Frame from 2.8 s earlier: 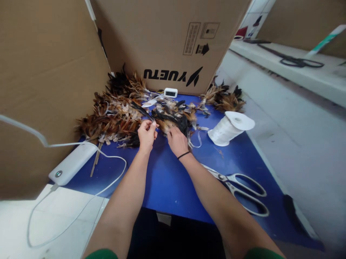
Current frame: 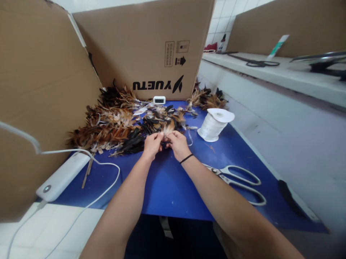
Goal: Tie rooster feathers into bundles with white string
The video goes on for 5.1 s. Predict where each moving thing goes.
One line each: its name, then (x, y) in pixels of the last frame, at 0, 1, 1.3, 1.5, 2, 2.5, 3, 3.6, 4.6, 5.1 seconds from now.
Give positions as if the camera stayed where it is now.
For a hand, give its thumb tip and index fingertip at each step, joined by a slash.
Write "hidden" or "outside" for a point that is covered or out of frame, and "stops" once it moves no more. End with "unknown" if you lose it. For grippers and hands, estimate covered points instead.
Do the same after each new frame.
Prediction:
left hand: (163, 133)/(164, 139) (167, 137)/(165, 137) (168, 136)/(165, 137) (167, 137)/(164, 137) (166, 138)/(167, 138) (165, 140)/(167, 140) (165, 140)/(167, 141) (164, 137)/(164, 138) (166, 139)/(167, 141) (168, 136)/(167, 140)

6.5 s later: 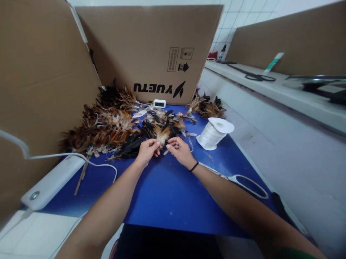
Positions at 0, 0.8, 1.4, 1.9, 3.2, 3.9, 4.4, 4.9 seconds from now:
small bunch of brown feathers: (162, 135) (169, 140) (169, 140) (168, 141) (166, 137) (169, 139) stops
left hand: (162, 142)/(161, 146) (167, 149)/(167, 151) (167, 150)/(167, 151) (166, 150)/(166, 151) (165, 143)/(163, 146) (167, 148)/(167, 150) (166, 148)/(169, 148) (167, 148)/(168, 151)
right hand: (167, 146)/(168, 143) (167, 147)/(171, 148) (168, 147)/(172, 148) (168, 149)/(171, 144) (172, 145)/(176, 145) (170, 145)/(173, 145) stops

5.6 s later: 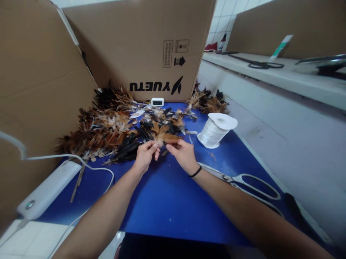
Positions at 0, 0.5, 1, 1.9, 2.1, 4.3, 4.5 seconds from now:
small bunch of brown feathers: (162, 135) (154, 133) (152, 132) (153, 133) stops
left hand: (159, 143)/(160, 147) (154, 139)/(154, 144) (151, 137)/(151, 142) stops
right hand: (167, 145)/(167, 142) (167, 152)/(163, 152) (165, 148)/(162, 148) (163, 135)/(165, 134) (162, 137)/(164, 136) unknown

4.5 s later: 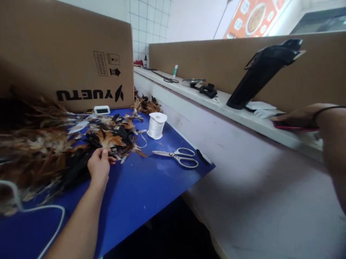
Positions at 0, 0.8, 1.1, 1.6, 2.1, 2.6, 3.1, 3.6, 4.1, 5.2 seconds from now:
smartphone with red back: (295, 127) (191, 165) (152, 179) (146, 179) (146, 176) (148, 173) (156, 163) (167, 154) (172, 150) (178, 145)

